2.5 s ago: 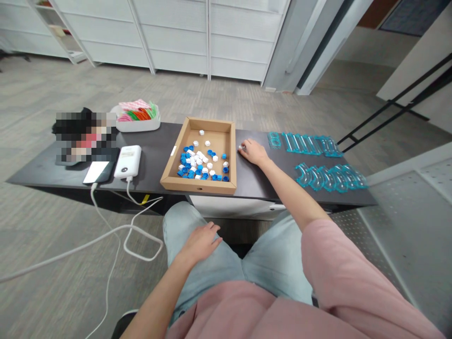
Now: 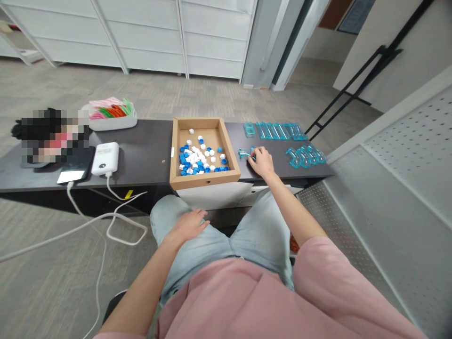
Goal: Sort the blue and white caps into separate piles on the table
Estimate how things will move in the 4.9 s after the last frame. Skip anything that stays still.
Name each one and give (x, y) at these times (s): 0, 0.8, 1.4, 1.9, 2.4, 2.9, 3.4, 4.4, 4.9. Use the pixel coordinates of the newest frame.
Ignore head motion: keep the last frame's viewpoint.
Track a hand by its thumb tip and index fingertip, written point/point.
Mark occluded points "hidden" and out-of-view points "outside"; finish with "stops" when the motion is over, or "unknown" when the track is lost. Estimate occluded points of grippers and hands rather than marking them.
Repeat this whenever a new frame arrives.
curved translucent blue track piece: (244, 153) (241, 143) (213, 161) stops
curved translucent blue track piece: (253, 153) (251, 150) (250, 148) (242, 136) (198, 155) stops
curved translucent blue track piece: (292, 157) (292, 157) (292, 157) (292, 157) (292, 157) (291, 156) (260, 153) (212, 133) (212, 133)
curved translucent blue track piece: (302, 157) (302, 157) (302, 157) (302, 157) (302, 157) (301, 154) (268, 156) (265, 157) (263, 157)
right hand: (249, 158)/(249, 157) (238, 142)/(241, 145) (251, 154)/(251, 149) (244, 144)/(245, 144) (210, 150)/(213, 149) (289, 160)/(293, 157) (263, 158)/(263, 156) (228, 129)/(229, 128) (259, 162)/(262, 156)

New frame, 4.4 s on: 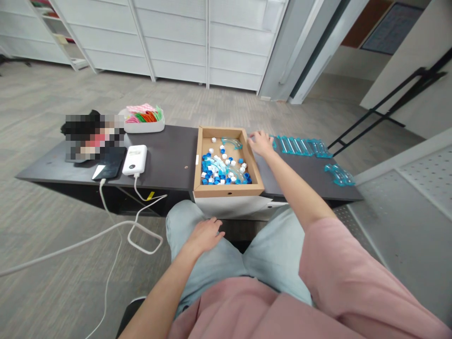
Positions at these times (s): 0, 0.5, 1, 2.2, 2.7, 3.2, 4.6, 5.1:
curved translucent blue track piece: (286, 172) (284, 172) (234, 142) (212, 145) stops
curved translucent blue track piece: (335, 175) (335, 175) (335, 175) (335, 175) (335, 175) (335, 175) (334, 170) (290, 167)
curved translucent blue track piece: (346, 176) (346, 176) (346, 176) (346, 176) (346, 176) (346, 176) (347, 174) (296, 169)
right hand: (250, 141)/(250, 139) (279, 177)/(282, 171) (239, 148)/(237, 141) (261, 151)/(260, 147) (246, 136)/(247, 131) (259, 145)/(265, 139) (324, 168)/(329, 166) (285, 173)/(288, 163)

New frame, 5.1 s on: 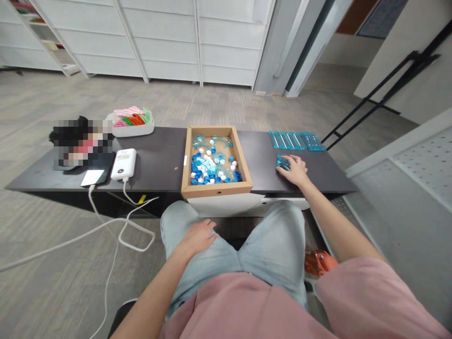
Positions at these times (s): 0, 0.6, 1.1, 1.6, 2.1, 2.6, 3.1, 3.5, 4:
curved translucent blue track piece: (282, 162) (254, 155) (253, 151) (249, 153) (249, 154) (221, 155) (208, 175) stops
curved translucent blue track piece: (287, 164) (259, 157) (260, 152) (254, 160) (255, 160) (225, 161) (213, 177) stops
right hand: (278, 168)/(280, 158) (256, 161)/(254, 151) (256, 158)/(257, 146) (254, 157)/(255, 148) (255, 158)/(257, 149) (229, 161)/(224, 146) (217, 180)/(207, 176) (217, 183)/(209, 176) (214, 189)/(208, 177)

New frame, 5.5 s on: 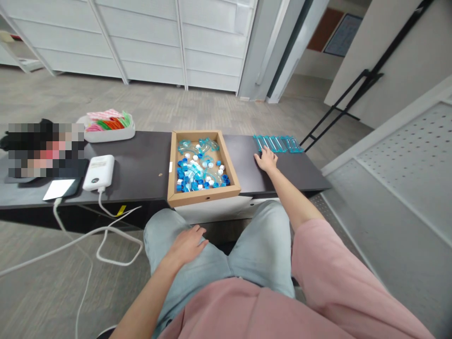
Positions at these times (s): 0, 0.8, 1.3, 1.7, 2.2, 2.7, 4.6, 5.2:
straight translucent blue track piece: (261, 143) (244, 156) (222, 150) (215, 157) (215, 157) (215, 157) hidden hidden
straight translucent blue track piece: (269, 143) (252, 152) (254, 153) (254, 153) (248, 153) (251, 144) hidden hidden
straight translucent blue track piece: (276, 144) (256, 150) (254, 154) (254, 154) (254, 154) (254, 154) (251, 141) (187, 149)
straight translucent blue track piece: (282, 144) (261, 149) (256, 153) stops
right hand: (256, 155)/(259, 149) (255, 162)/(255, 165) (233, 155)/(236, 159) (235, 152)/(234, 153) (253, 161)/(254, 157) (260, 143)/(254, 149) (262, 146)/(258, 144) (198, 144)/(199, 137)

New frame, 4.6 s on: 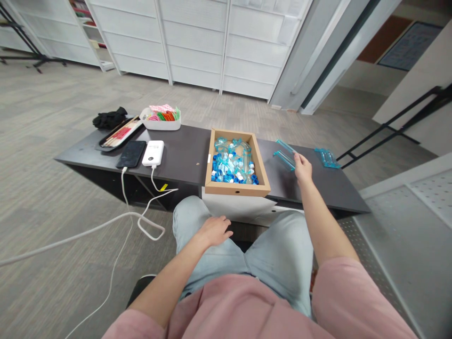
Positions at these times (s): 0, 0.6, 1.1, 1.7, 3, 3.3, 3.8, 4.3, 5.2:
straight translucent blue track piece: (287, 148) (227, 145) hidden hidden hidden hidden hidden hidden hidden
straight translucent blue track piece: (285, 160) (285, 160) (283, 159) (259, 139) hidden hidden hidden hidden hidden
bunch of short translucent blue track pieces: (328, 158) (328, 158) (328, 158) (328, 158) (321, 157) (301, 161) (256, 161) hidden hidden
left hand: (231, 232)/(230, 229) (230, 232)/(230, 229) (231, 233)/(231, 230) (230, 233)/(229, 230) (212, 217)/(211, 214) (213, 219)/(214, 214) (213, 179)/(212, 174) (221, 171)/(219, 166) (212, 164)/(207, 153)
right hand: (296, 154)/(291, 153) (234, 143)/(234, 137) (282, 164)/(284, 162) (259, 143)/(258, 142) (316, 166)/(319, 162) (301, 172)/(299, 164) (251, 169)/(239, 162) (244, 172)/(233, 170) (268, 153)/(266, 152)

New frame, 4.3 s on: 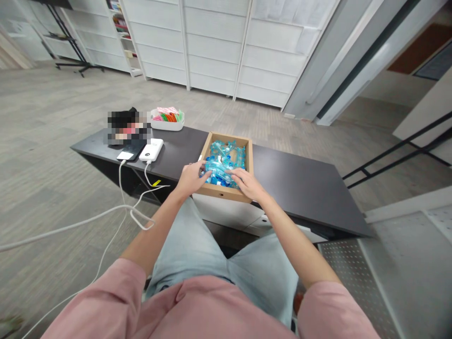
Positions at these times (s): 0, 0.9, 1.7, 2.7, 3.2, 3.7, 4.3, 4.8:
cardboard box: (225, 167) (225, 166) hidden (220, 158) stops
curved translucent blue track piece: hidden hidden hidden hidden (222, 160) (214, 158) (275, 152) (293, 178)
left hand: (210, 172)/(210, 167) (202, 165)/(200, 153) unknown
right hand: (229, 174)/(221, 173) (263, 160)/(262, 159) (264, 169)/(264, 169) (265, 169)/(265, 170) (229, 169)/(227, 165) (222, 169)/(220, 162) (271, 167)/(271, 163) (300, 184)/(294, 182)

